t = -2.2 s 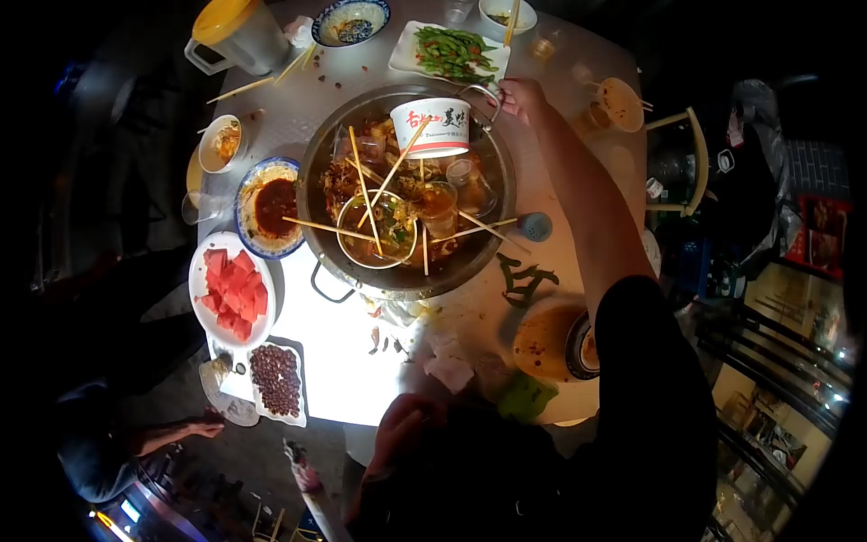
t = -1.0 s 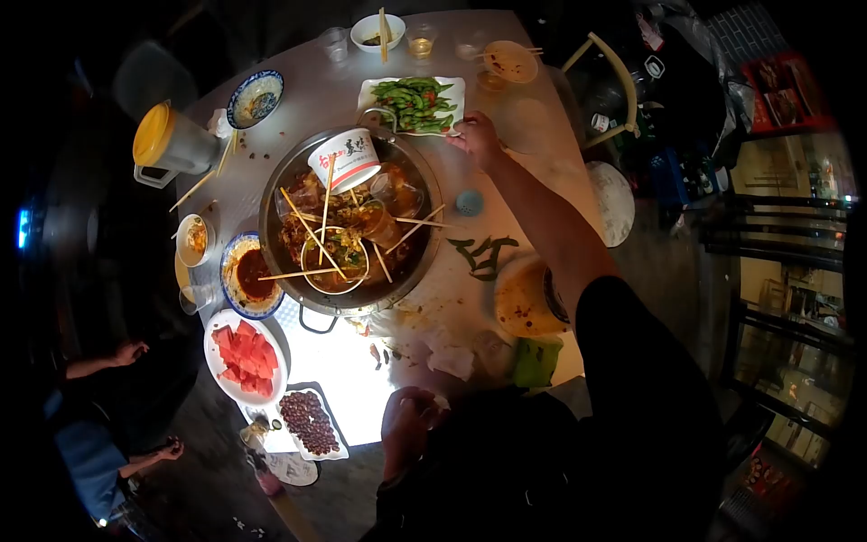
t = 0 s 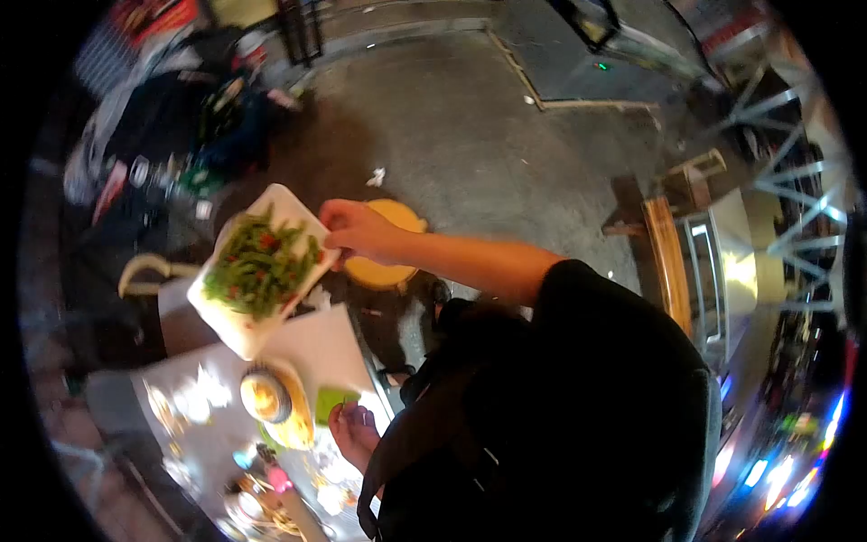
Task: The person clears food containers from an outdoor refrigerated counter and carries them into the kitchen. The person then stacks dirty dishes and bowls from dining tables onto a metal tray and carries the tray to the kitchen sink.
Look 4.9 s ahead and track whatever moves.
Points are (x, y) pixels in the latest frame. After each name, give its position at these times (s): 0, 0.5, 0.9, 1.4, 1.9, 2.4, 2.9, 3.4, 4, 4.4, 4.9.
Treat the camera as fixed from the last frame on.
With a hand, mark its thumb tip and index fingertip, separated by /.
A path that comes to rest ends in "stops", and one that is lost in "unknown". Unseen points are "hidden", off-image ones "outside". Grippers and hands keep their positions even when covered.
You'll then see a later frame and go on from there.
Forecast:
white rectangular plate: (263, 268) (654, 122) (689, 119) (712, 90) (728, 82) (735, 83) (729, 68) (721, 52) (713, 48) (696, 27) outside
sliding glass counter lid: hidden (662, 27) (662, 27) (662, 27) (662, 27) (662, 27) (662, 27) (685, 28) (677, 28) (665, 11) outside
left hand: (340, 419)/(335, 408) (542, 144)/(540, 144) (633, 90)/(633, 91) (676, 59)/(676, 61) (710, 54)/(711, 55) (722, 56)/(721, 57) (715, 38)/(715, 38) (707, 32)/(708, 31) (700, 29)/(699, 29) (692, 20)/(692, 19) (682, 9)/(682, 9)
right hand: (326, 244)/(323, 233) (685, 157)/(687, 158) (710, 145)/(712, 146) (726, 105)/(727, 106) (737, 90)/(739, 91) (743, 89)/(744, 90) (736, 71)/(736, 72) (729, 55)/(729, 56) (720, 51)/(720, 51) (707, 31)/(707, 31) (676, 1)/(676, 1)

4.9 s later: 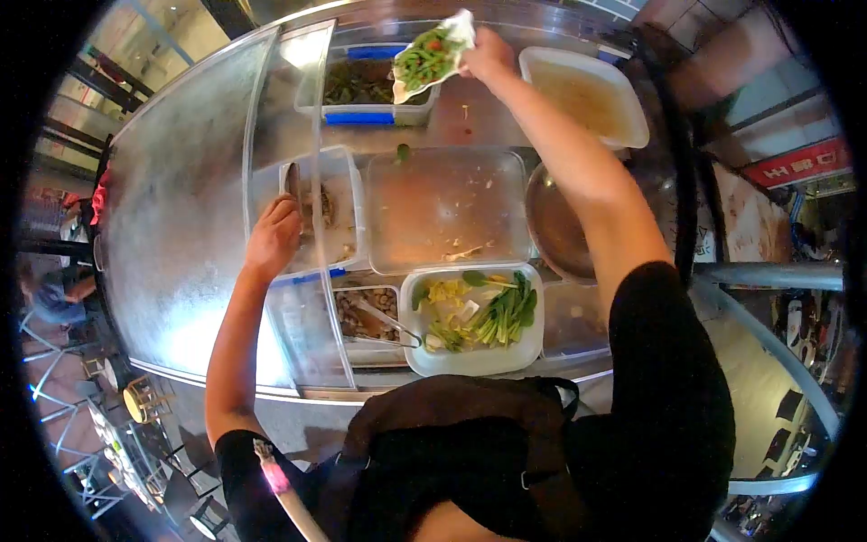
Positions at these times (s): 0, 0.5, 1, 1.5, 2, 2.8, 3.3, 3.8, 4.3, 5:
white rectangular plate: (432, 57) (438, 69) (594, 213) (579, 198) (527, 211) (503, 199) (505, 192) (513, 185) stops
sliding glass counter lid: (210, 217) (228, 209) stops
large stainless steel bowl: (580, 220) (580, 220) (580, 220) (582, 195) (531, 213) (498, 199) (506, 192) (518, 186) stops
shallow clear plastic tray: (447, 210) (447, 210) (447, 190) (458, 194) (500, 227) (495, 216) (495, 209) (507, 205) (507, 205) hidden
nearly empty clear container with blue clips: (580, 320) (580, 320) (580, 320) (580, 320) (580, 320) (584, 297) (587, 290) (606, 270) (653, 246) (558, 225)
blue-clipped container of cooked meat: (309, 213) (309, 213) (309, 213) (309, 213) (309, 213) (309, 213) (309, 213) (309, 213) (370, 226) (419, 252)
left hand: (299, 226)/(299, 220) (343, 223)/(346, 209) (420, 242)/(417, 242) (433, 240)/(429, 234) (470, 275)/(460, 253) (451, 279)/(438, 252) (450, 249)/(438, 237) (381, 232)/(382, 233) (429, 270)/(436, 267) (448, 339)/(451, 334)
right hand: (467, 56)/(471, 49) (521, 48)/(527, 39) (628, 239)/(627, 239) (606, 244)/(603, 245) (573, 264)/(571, 264) (609, 289)/(631, 295) (611, 308)/(616, 309) (640, 288)/(645, 274) (694, 265)/(699, 252) (592, 291)/(596, 281)

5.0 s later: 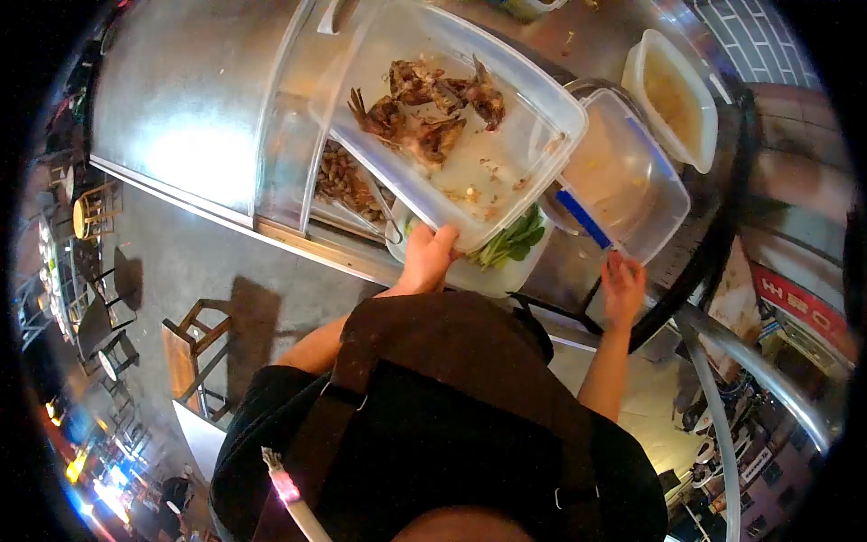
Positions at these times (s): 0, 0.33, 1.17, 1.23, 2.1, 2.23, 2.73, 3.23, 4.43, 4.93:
white rectangular plate: (596, 169) (596, 169) (590, 150) (595, 157) (611, 243) (539, 206) (170, 225) (107, 233) (74, 204) (69, 153)
large stainless steel bowl: (593, 156) (593, 156) (592, 144) (601, 152) (604, 245) (531, 205) (159, 224) (101, 236) (71, 206) (65, 154)
shallow clear plastic tray: hidden hidden hidden hidden (550, 286) (472, 252) (181, 261) (125, 267) (80, 230) (69, 174)
nearly empty clear container with blue clips: (620, 176) (630, 175) (625, 176) (632, 185) (625, 345) (560, 305) (151, 282) (91, 252) (59, 226) (50, 177)
blue-clipped container of cooked meat: (447, 125) (459, 121) (478, 156) (485, 156) (205, 311) (188, 369) (206, 444) (164, 429) (82, 319) (58, 241)
left hand: (455, 227)/(458, 224) (469, 231)/(475, 224) (466, 292)/(468, 279) (462, 299)/(467, 285) (255, 488)/(252, 469) (259, 495)/(253, 480) (236, 490)/(233, 476) (180, 454)/(178, 449) (84, 340)/(84, 339) (50, 273)/(53, 270)
right hand: (623, 262)/(629, 254) (607, 253)/(607, 248) (607, 241)/(603, 233) (611, 250)/(607, 241) (591, 425)/(596, 398) (581, 404)/(564, 381) (203, 364)/(203, 348) (105, 284)/(106, 273) (58, 247)/(61, 243) (51, 205)/(54, 199)

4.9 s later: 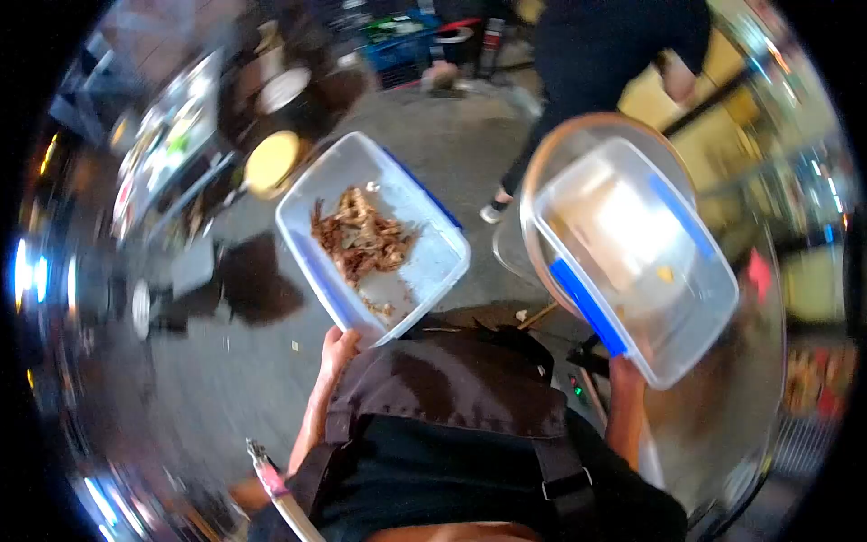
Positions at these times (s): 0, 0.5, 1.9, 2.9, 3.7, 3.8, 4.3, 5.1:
white rectangular plate: (606, 228) (627, 100) (671, 8) (728, 30) (748, 58) (751, 56) (765, 75) (787, 109)
large stainless steel bowl: (607, 220) (629, 97) (671, 7) (729, 31) (750, 57) (753, 56) (767, 75) (788, 110)
shallow clear plastic tray: (555, 230) (603, 97) (671, 10) (727, 31) (744, 53) (748, 53) (762, 71) (784, 107)
nearly empty clear container with blue clips: (635, 260) (637, 121) (669, 10) (727, 32) (750, 60) (752, 58) (766, 76) (786, 108)
blue-clipped container of cooked meat: (373, 240) (504, 64) hidden (694, 7) (710, 17) (714, 20) (745, 49) (774, 94)
left hand: (354, 335)/(360, 331) (455, 84)/(460, 90) outside/(638, 3) (687, 2)/(686, 6) (709, 17)/(708, 18) (712, 19)/(711, 21) (740, 43)/(740, 43) (767, 81)/(767, 83)
right hand: (624, 337)/(623, 329) (655, 167)/(652, 165) (684, 22)/(682, 23) (734, 37)/(733, 38) (754, 64)/(752, 64) (756, 61)/(755, 62) (767, 76)/(766, 77) (785, 103)/(785, 105)

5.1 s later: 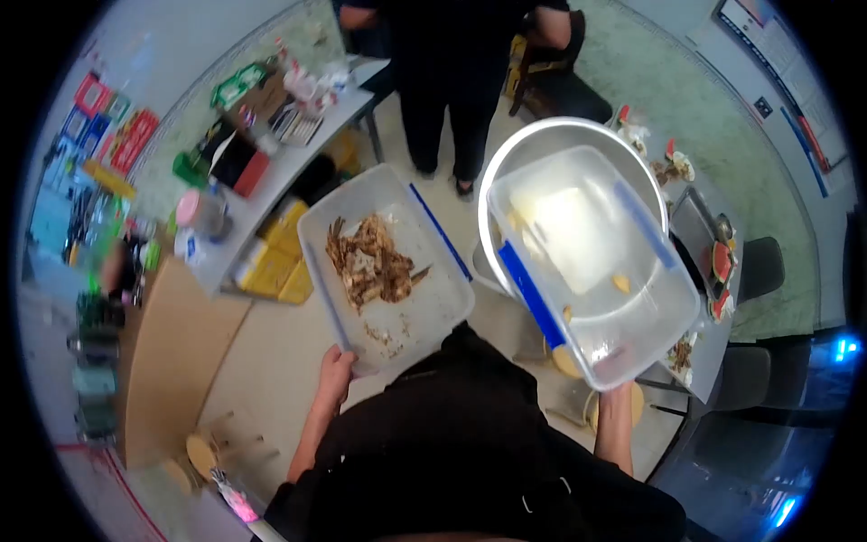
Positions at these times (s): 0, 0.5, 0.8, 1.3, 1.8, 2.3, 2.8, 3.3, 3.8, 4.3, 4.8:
white rectangular plate: (574, 237) (561, 140) (548, 140) (539, 142) (610, 273) (662, 352) (676, 356) (690, 334) (696, 345) (693, 349) (689, 352)
large stainless steel bowl: (573, 217) (567, 131) (552, 128) (543, 139) (616, 270) (669, 347) (688, 349) (698, 324) (701, 335) (699, 339) (695, 342)
shallow clear plastic tray: (542, 244) (531, 143) (520, 140) (512, 144) (585, 271) (641, 336) (661, 335) (672, 314) (674, 327) (673, 331) (670, 333)
nearly empty clear container with blue clips: (593, 264) (580, 164) (563, 156) (540, 171) (600, 308) (651, 385) (674, 382) (692, 360) (694, 371) (692, 375) (686, 380)
blue-clipped container of cooked meat: (386, 268) (374, 141) (348, 127) (360, 132) (436, 181) (538, 209) (570, 197) (584, 250) (593, 270) stops
left hand: (349, 360)/(357, 353) (335, 208)/(343, 210) (312, 182)/(320, 187) (319, 170)/(321, 175) (378, 234)/(371, 231) (471, 252)/(469, 244) (518, 216)/(519, 217) (529, 259)/(526, 263) (543, 286)/(537, 288) (550, 278)/(538, 259) (549, 267)/(543, 252)
right hand: (634, 329)/(620, 312) (624, 219)/(610, 209) (583, 219)/(577, 214) (545, 242)/(545, 239) (600, 388)/(598, 377) (630, 443)/(628, 433) (641, 439)/(643, 426) (673, 417)/(671, 404) (680, 425)/(677, 418) (678, 430)/(675, 419) (664, 434)/(664, 427)

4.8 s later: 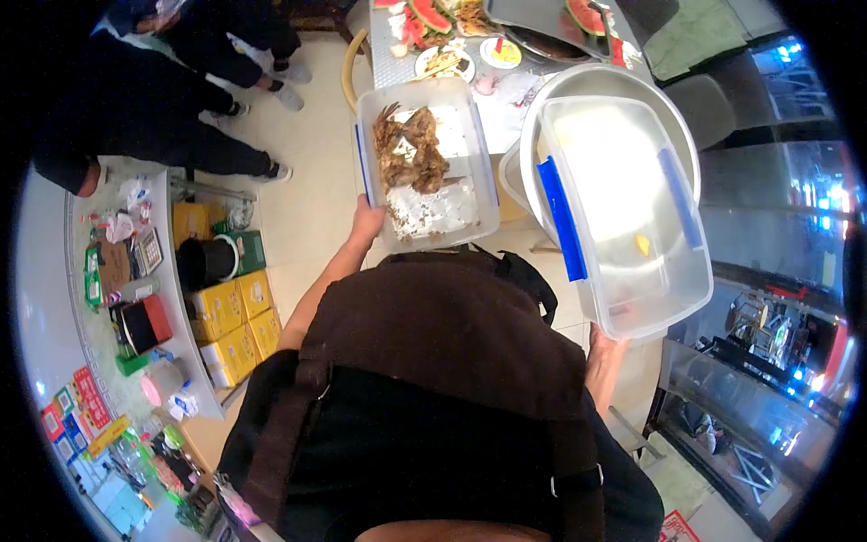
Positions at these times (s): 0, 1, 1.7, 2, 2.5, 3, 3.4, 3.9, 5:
white rectangular plate: (608, 179) (637, 151) (565, 36) (509, 30) (308, 10) (200, 14) (123, 59) (81, 111) (64, 150)
large stainless steel bowl: (610, 163) (642, 144) (567, 28) (506, 11) (303, 6) (198, 10) (122, 59) (81, 110) (63, 151)
shallow clear plastic tray: (569, 172) (603, 153) (538, 40) (474, 42) (291, 41) (193, 29) (123, 71) (85, 111) (67, 156)
nearly empty clear container with blue clips: (626, 215) (649, 195) (603, 62) (544, 42) (339, 12) (215, 5) (133, 48) (87, 103) (66, 139)
blue-clipped container of cooked meat: (427, 164) (396, 161) (345, 161) (298, 184) (224, 154) (155, 108) (129, 110) (117, 100) (84, 158)
left hand: (384, 207)/(372, 195) (339, 219)/(338, 215) (302, 237)/(300, 231) (269, 262)/(271, 252) (206, 214)/(210, 213) (140, 150)/(145, 150) (117, 137)/(120, 141) (108, 120)/(110, 125) (87, 158)/(90, 163)
right hand: (632, 298)/(629, 283) (669, 276)/(664, 264) (654, 150)/(646, 138) (613, 122)/(603, 111) (397, 18)/(392, 21) outside (146, 28)/(149, 29) (101, 75)/(103, 77) (73, 119)/(73, 123)

